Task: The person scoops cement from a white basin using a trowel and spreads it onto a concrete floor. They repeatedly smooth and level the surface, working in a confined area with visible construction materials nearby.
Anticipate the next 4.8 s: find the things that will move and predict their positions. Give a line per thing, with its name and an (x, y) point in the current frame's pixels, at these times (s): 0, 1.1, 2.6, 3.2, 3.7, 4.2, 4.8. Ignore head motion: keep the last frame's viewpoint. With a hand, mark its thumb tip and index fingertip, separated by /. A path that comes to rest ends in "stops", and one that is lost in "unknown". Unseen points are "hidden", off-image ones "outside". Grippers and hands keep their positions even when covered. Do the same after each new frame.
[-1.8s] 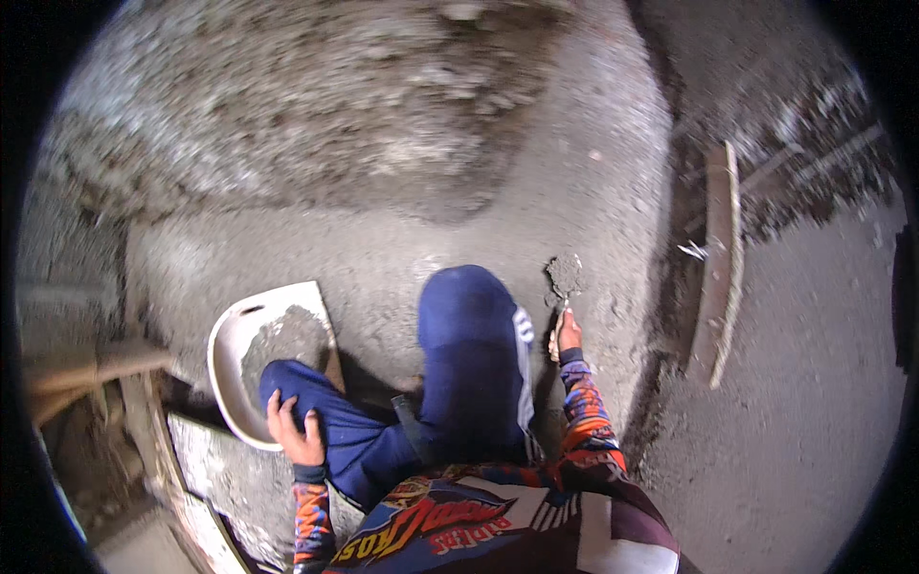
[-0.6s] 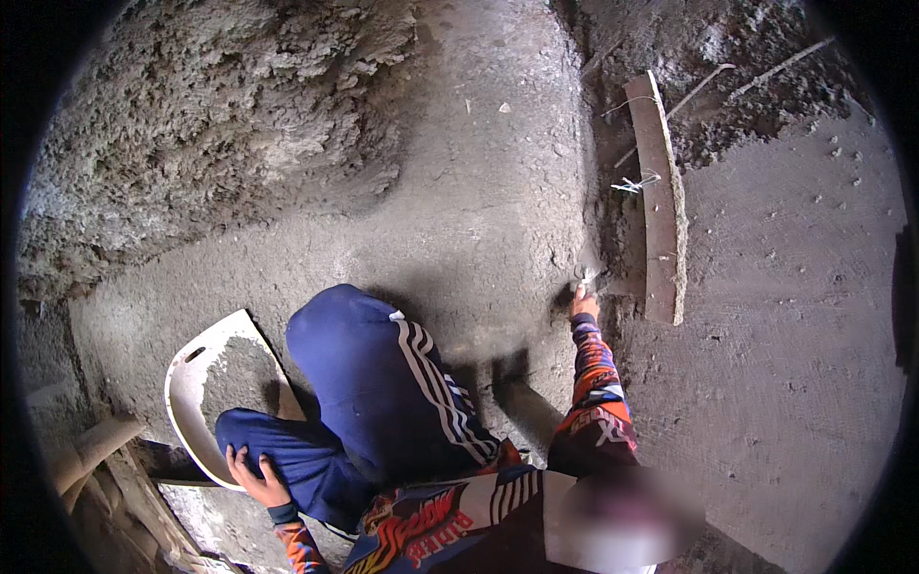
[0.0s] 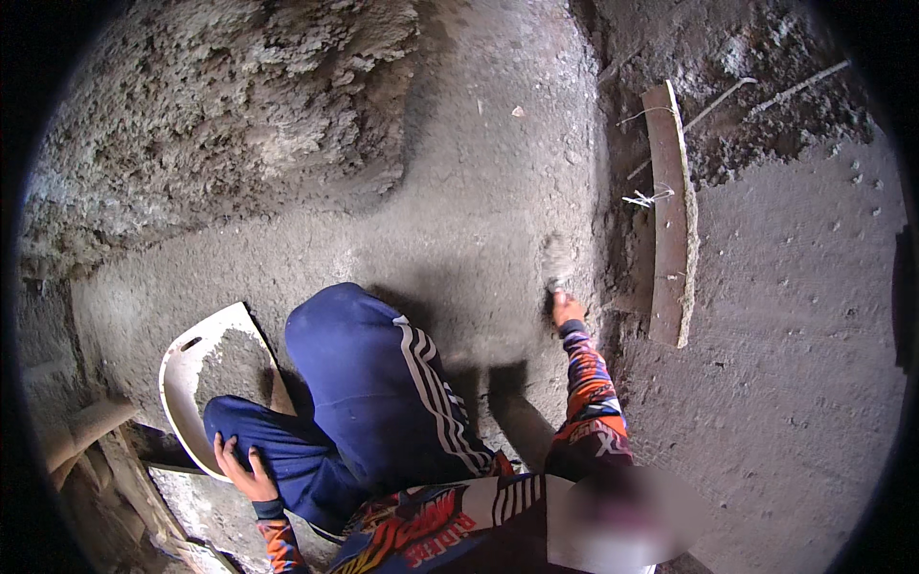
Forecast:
metal trowel with wooden handle: (557, 270) (533, 344) (510, 322) (512, 338) (492, 332) (487, 300) (523, 315)
right hand: (557, 287)/(562, 299) (524, 349)/(511, 353) (506, 333)/(490, 345) (500, 349)/(495, 363) (484, 344)/(474, 361) (478, 328)/(494, 331) (520, 322)/(504, 341)

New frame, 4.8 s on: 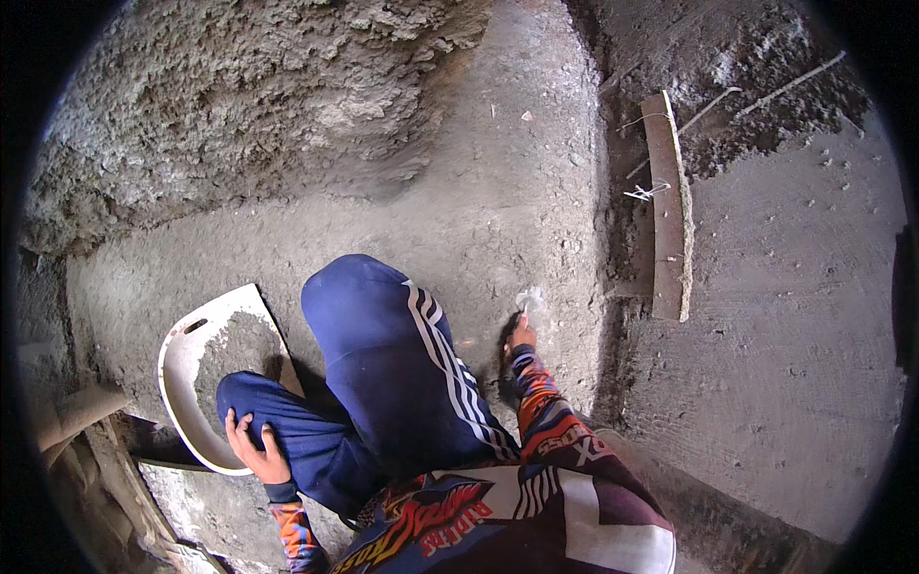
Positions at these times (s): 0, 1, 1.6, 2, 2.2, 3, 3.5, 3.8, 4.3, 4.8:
metal trowel with wooden handle: (530, 304) (522, 298) (534, 294) (542, 252) (531, 254) (546, 227) (537, 250) (561, 234) (510, 253) (499, 238)
right hand: (527, 311)/(512, 330) (516, 315)/(507, 332) (530, 305)/(530, 318) (538, 264)/(543, 277) (529, 272)/(539, 280) (546, 238)/(552, 253) (543, 271)/(558, 269) (556, 249)/(569, 255) (510, 269)/(519, 266) (520, 258)/(535, 254)

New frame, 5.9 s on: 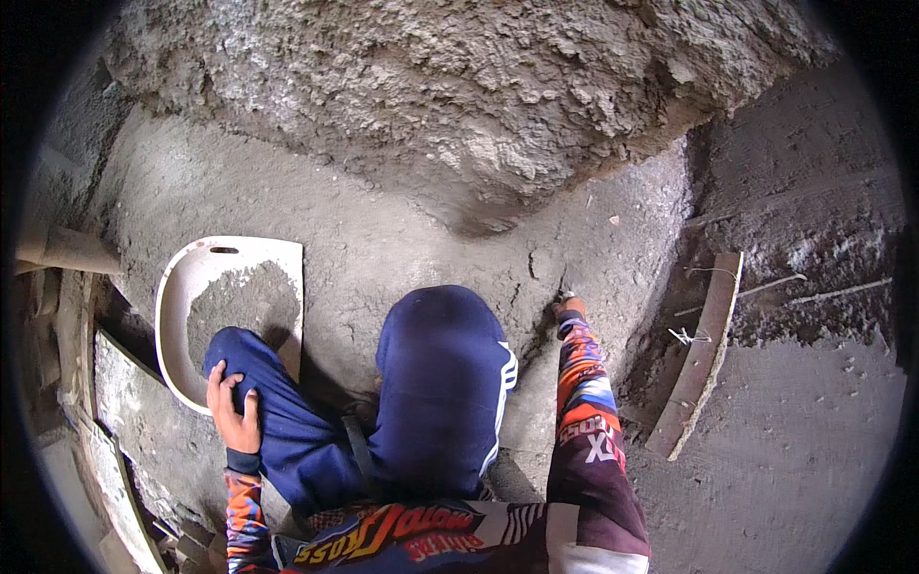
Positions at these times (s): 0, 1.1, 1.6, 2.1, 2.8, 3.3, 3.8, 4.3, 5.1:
metal trowel with wooden handle: (561, 280) (535, 339) (503, 327) (526, 372) (518, 355) (510, 383) hidden hidden (425, 272)
left hand: (248, 394)/(239, 380) (253, 388)/(244, 374) (246, 405)/(238, 391) (252, 396)/(244, 382) (254, 398)/(246, 383) (252, 398)/(244, 384) (270, 393)/(260, 377) (284, 392)/(269, 374) (230, 398)/(228, 404)
right hand: (554, 307)/(565, 303) (532, 371)/(537, 363) (501, 366)/(512, 356) (514, 393)/(519, 391) (520, 403)/(534, 394) (507, 409)/(512, 399) (506, 392)/(509, 380) (515, 397)/(514, 388) (454, 302)/(457, 287)

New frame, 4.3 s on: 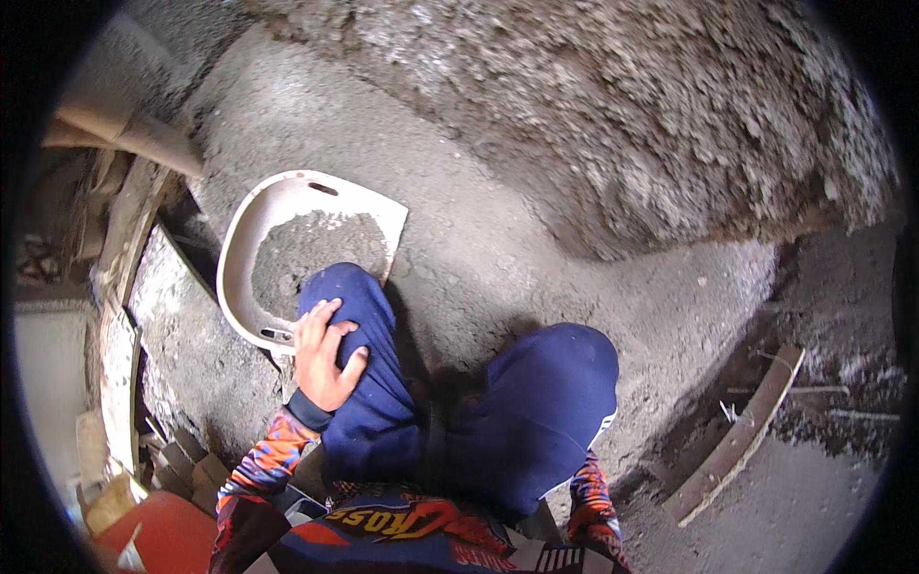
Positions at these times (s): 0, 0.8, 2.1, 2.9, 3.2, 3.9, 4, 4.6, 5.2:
metal trowel with wooden handle: hidden (526, 275) (622, 311) (568, 462) (565, 434) (500, 379) (497, 381) (574, 440) (546, 406)
left hand: (360, 351)/(351, 328) (279, 332)/(275, 337) (347, 338)/(371, 349) (452, 530)/(448, 512) (517, 518)/(514, 503) (497, 488)/(492, 477) (487, 504)/(479, 494) (508, 514)/(496, 500) (513, 517)/(505, 502)
right hand: (560, 421)/(562, 412) (546, 314)/(552, 300) (618, 381)/(631, 373) (562, 497)/(568, 483) (560, 471)/(571, 470) (484, 406)/(499, 397) (483, 401)/(498, 393) (561, 474)/(573, 479) (536, 420)/(551, 425)

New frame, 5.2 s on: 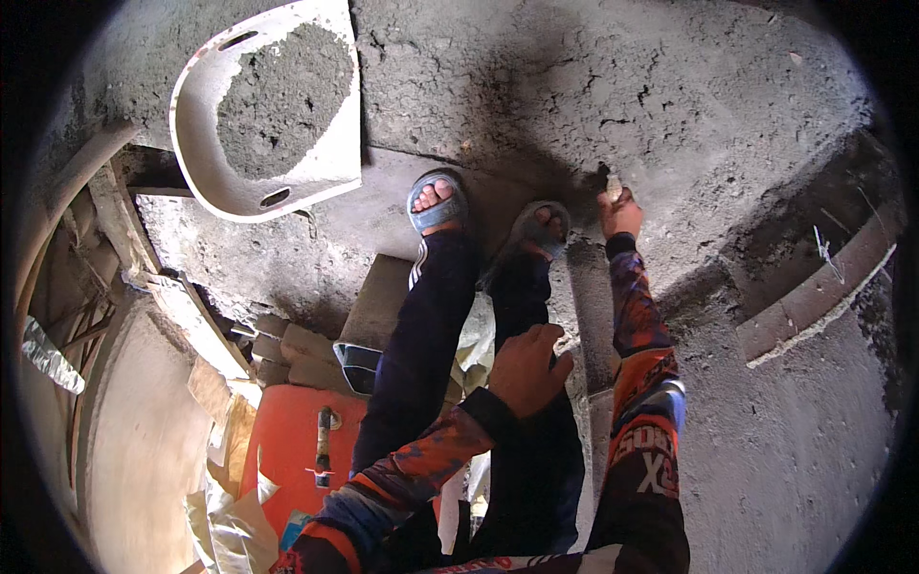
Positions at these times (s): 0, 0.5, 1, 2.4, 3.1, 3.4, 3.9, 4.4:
metal trowel with wooden handle: (610, 175) (490, 149) (637, 224) (638, 229) (568, 78) (490, 73) (481, 151) (577, 145)
left hand: (568, 355)/(559, 333) (543, 368)/(540, 345) (559, 355)/(548, 332) (564, 356)/(560, 329) (564, 354)/(558, 334) (563, 351)/(556, 328) (573, 356)/(565, 329) (569, 354)/(563, 329)
right hand: (600, 194)/(618, 199) (492, 220)/(499, 198) (631, 273)/(644, 267) (632, 273)/(644, 263) (573, 128)/(592, 129) (488, 122)/(509, 110) (498, 216)/(504, 203) (583, 189)/(601, 189)

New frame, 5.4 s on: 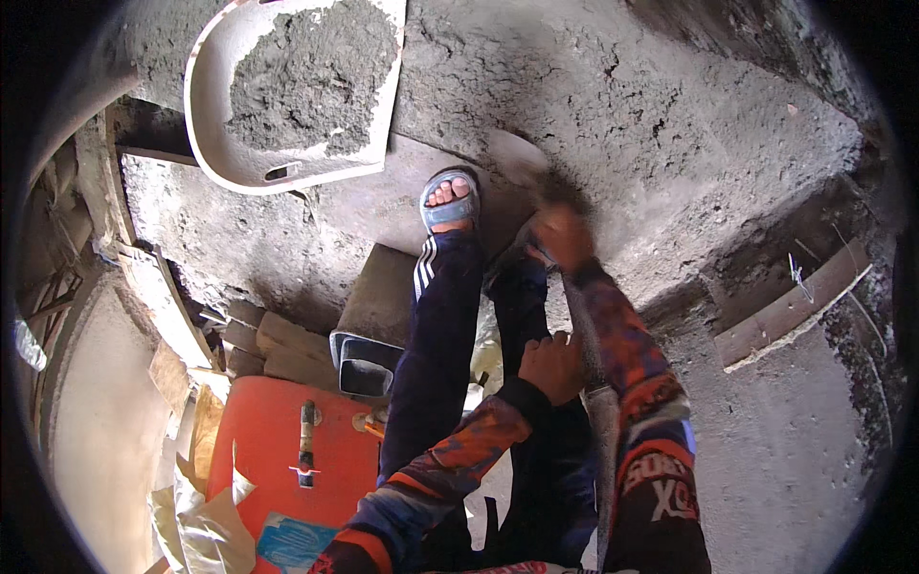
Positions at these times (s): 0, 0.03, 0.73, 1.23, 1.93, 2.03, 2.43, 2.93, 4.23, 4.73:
metal trowel with wooden handle: (527, 169) (555, 184) (541, 124) (357, 147) (589, 169) (584, 170) (568, 156) (368, 164) (528, 169) (500, 137)
left hand: (585, 366)/(581, 341) (581, 364)/(576, 340) (573, 354)/(569, 333) (585, 347)/(585, 322) (597, 353)/(594, 329) (605, 358)/(601, 337) (604, 358)/(601, 339) (581, 374)/(576, 351) (585, 384)/(576, 361) (579, 371)/(564, 355)
right hand: (526, 229)/(531, 218) (560, 244)/(562, 234) (537, 156)/(549, 143) (415, 202)/(424, 188) (577, 201)/(589, 188) (574, 202)/(587, 186) (560, 180)/(569, 173) (430, 217)/(436, 199) (523, 192)/(540, 190) (492, 159)/(505, 154)

